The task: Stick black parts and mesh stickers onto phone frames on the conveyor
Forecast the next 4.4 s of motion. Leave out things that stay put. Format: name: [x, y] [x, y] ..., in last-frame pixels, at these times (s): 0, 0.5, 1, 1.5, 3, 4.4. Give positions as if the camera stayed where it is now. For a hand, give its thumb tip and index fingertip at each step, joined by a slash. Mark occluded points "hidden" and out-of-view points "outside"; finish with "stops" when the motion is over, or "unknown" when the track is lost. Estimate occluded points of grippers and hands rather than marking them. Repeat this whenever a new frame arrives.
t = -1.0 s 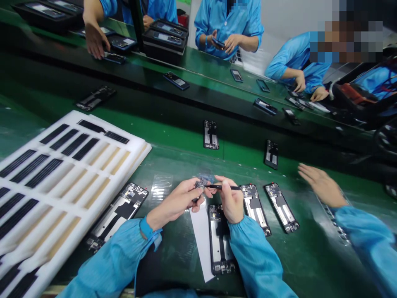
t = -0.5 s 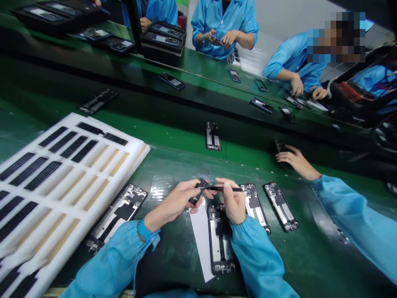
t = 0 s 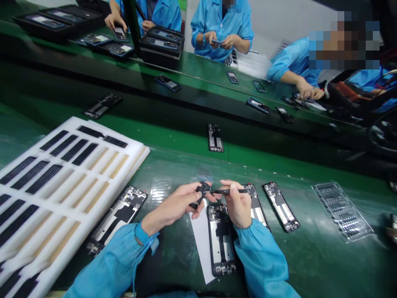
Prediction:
black tweezers: [228, 191] [227, 192] [224, 192] [225, 192] [229, 206] [208, 206]
small black part: [202, 191] [202, 193] [202, 194] [204, 193] [202, 207] hidden
left hand: [207, 193]/[214, 192] [207, 197]/[214, 200] [209, 199]/[213, 203] [209, 196]/[214, 200] [204, 213]/[213, 203] [172, 228]/[189, 209]
right hand: [232, 185]/[220, 184] [232, 186]/[219, 185] [230, 185]/[219, 184] [230, 185]/[219, 184] [234, 199]/[221, 197] [206, 206]/[198, 206]

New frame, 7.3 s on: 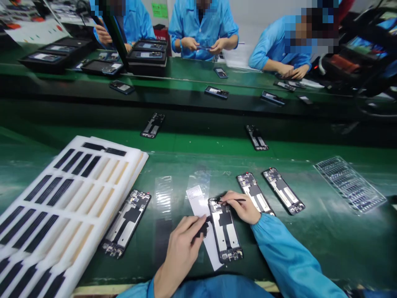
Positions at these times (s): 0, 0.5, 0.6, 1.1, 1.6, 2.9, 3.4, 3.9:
black tweezers: [232, 200] [236, 191] [241, 191] [234, 191] [232, 191] hidden hidden hidden
black and silver phone frame: [225, 229] [226, 227] [228, 225] [229, 226] [229, 226] [236, 161] [250, 133] [250, 133]
black and silver phone frame: [256, 137] [256, 137] [256, 137] [256, 137] [256, 137] [256, 137] [263, 133] [236, 178]
left hand: [198, 231]/[207, 217] [221, 255]/[236, 243] [225, 256]/[239, 244] [222, 255]/[241, 248] [215, 255]/[238, 250] unknown
right hand: [228, 199]/[221, 202] [241, 189]/[228, 186] [244, 187]/[230, 184] [229, 185]/[228, 189] [228, 186]/[228, 190] [240, 145]/[238, 142] [313, 103]/[301, 106] [260, 171]/[256, 177]

